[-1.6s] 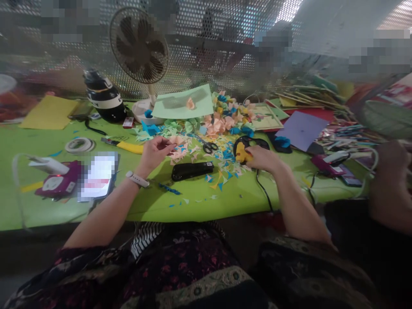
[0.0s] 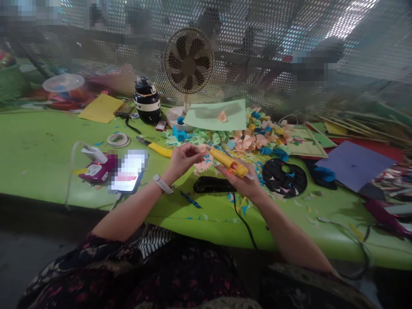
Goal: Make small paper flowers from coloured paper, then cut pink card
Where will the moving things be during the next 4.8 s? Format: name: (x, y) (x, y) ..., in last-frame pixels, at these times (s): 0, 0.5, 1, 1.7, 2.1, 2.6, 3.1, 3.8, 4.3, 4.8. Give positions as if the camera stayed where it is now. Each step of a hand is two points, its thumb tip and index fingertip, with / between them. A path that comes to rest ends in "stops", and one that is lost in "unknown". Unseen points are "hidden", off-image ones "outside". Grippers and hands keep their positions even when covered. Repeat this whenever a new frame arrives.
yellow hot glue gun: (228, 161) (229, 162) (228, 162) (228, 163) (228, 164) (228, 164) hidden hidden (285, 179) (285, 179)
left hand: (208, 155)/(198, 156) (208, 156)/(198, 156) (208, 156)/(199, 156) (208, 156)/(199, 156) (209, 156)/(199, 156) (209, 156)/(199, 156) (205, 150)/(196, 152) (200, 147)/(195, 149) (203, 150)/(196, 151) (205, 150)/(198, 154)

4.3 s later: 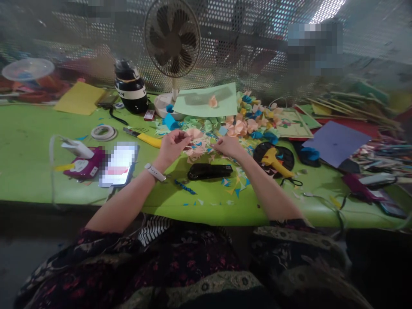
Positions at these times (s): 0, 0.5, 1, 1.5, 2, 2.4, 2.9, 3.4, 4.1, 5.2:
small peach paper petal piece: (194, 134) (197, 136) (200, 136) (200, 136) (201, 137) (200, 136) (202, 139) (200, 142) (204, 143) (204, 145)
left hand: (195, 137)/(188, 139) (196, 137)/(190, 142) (201, 143)/(191, 141) (201, 143)/(192, 141) (202, 145)/(194, 142) (200, 139)/(192, 142) (206, 146)/(198, 148) (201, 145)/(193, 149) (204, 145)/(201, 144) (207, 150)/(204, 148)
right hand: (210, 145)/(219, 152) (207, 131)/(216, 138) (206, 133)/(213, 139) (203, 142)/(206, 142) (203, 143)/(207, 143) (208, 139)/(212, 142) (208, 139)/(212, 145) (207, 138)/(212, 141) (203, 140)/(207, 147) (205, 139)/(205, 143)

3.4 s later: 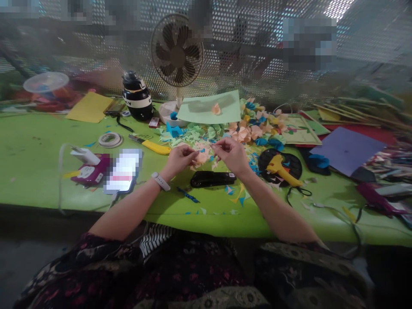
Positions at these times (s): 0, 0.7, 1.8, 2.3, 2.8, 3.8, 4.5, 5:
small peach paper petal piece: (203, 149) (206, 151) (207, 153) (207, 151) (209, 147) (190, 129) (201, 141) (204, 147)
blue pen: (188, 195) (188, 195) (188, 195) (188, 195) (188, 195) (184, 192) (210, 151) (210, 153)
left hand: (204, 153)/(195, 157) (206, 153)/(203, 152) (210, 159)/(207, 156) (206, 155)/(205, 153) (206, 151)/(204, 152) (188, 132)/(188, 134) (200, 143)/(200, 143) (203, 148)/(202, 146)
right hand: (210, 146)/(215, 149) (206, 149)/(210, 155) (207, 148)/(208, 151) (209, 148)/(211, 150) (207, 149)/(210, 150) (195, 196)/(191, 195) (208, 149)/(216, 160) (207, 151)/(215, 163)

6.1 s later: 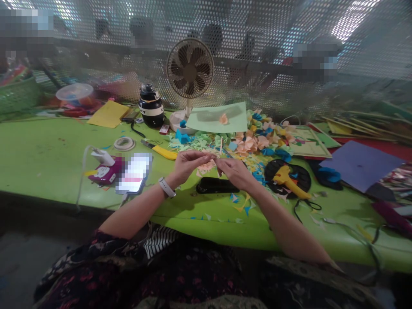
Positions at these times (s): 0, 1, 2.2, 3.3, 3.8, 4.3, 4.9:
small peach paper petal piece: (216, 155) (210, 154) (209, 153) (209, 155) (209, 153) (209, 155) (199, 144)
left hand: (212, 159)/(210, 157) (207, 153)/(203, 155) (207, 154)/(204, 155) (209, 155)/(204, 155) (208, 154)/(205, 153) (208, 154)/(203, 155) (197, 141)/(193, 145)
right hand: (214, 158)/(222, 174) (210, 162)/(208, 162) (208, 163)/(205, 159) (207, 164)/(206, 164) (210, 161)/(207, 159) (211, 162)/(207, 161) (212, 162)/(212, 163)

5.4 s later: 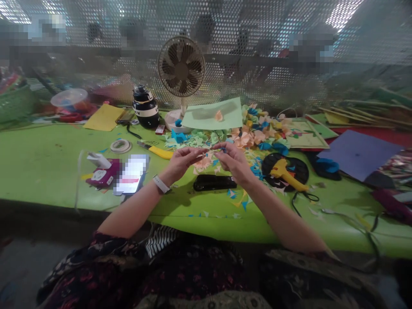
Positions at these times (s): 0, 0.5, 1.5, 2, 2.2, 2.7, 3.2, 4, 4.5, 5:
small peach paper petal piece: (212, 150) (209, 153) (211, 152) (207, 153) (207, 153) (208, 154) (206, 155) (204, 154) stops
blue pen: (221, 152) (217, 160) (221, 153) (210, 155) (210, 156) hidden hidden (211, 157) stops
left hand: (200, 150)/(199, 154) (202, 151)/(203, 152) (206, 155)/(206, 156) (204, 152)/(203, 153) (205, 155)/(203, 154) (205, 155)/(203, 155) (206, 155)/(203, 157) (202, 152)/(198, 154) stops
right hand: (214, 152)/(213, 151) (203, 162)/(206, 165) (216, 147)/(216, 155) (210, 154)/(218, 166) (210, 154)/(218, 166) (208, 156)/(219, 168) (208, 158)/(219, 168) (209, 159)/(207, 163) (205, 160)/(204, 156) (204, 162)/(201, 157)

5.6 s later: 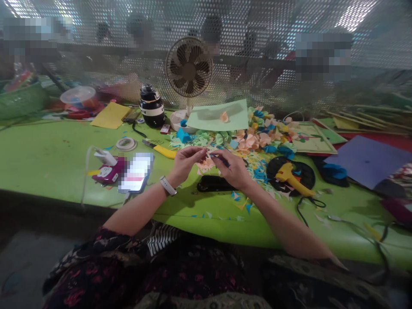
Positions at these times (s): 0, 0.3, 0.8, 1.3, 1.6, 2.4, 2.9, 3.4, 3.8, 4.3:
blue pen: (220, 159) (222, 157) (228, 154) (233, 151) (234, 151) (223, 158) hidden hidden hidden hidden
left hand: (207, 150)/(204, 152) (208, 151)/(205, 152) (214, 161)/(213, 159) (213, 160)/(215, 160) (211, 155)/(213, 157) (209, 153)/(208, 155) stops
right hand: (213, 158)/(209, 157) (214, 157)/(213, 157) (215, 155)/(216, 157) (223, 149)/(224, 153) (222, 150)/(225, 154) (214, 154)/(219, 165) stops

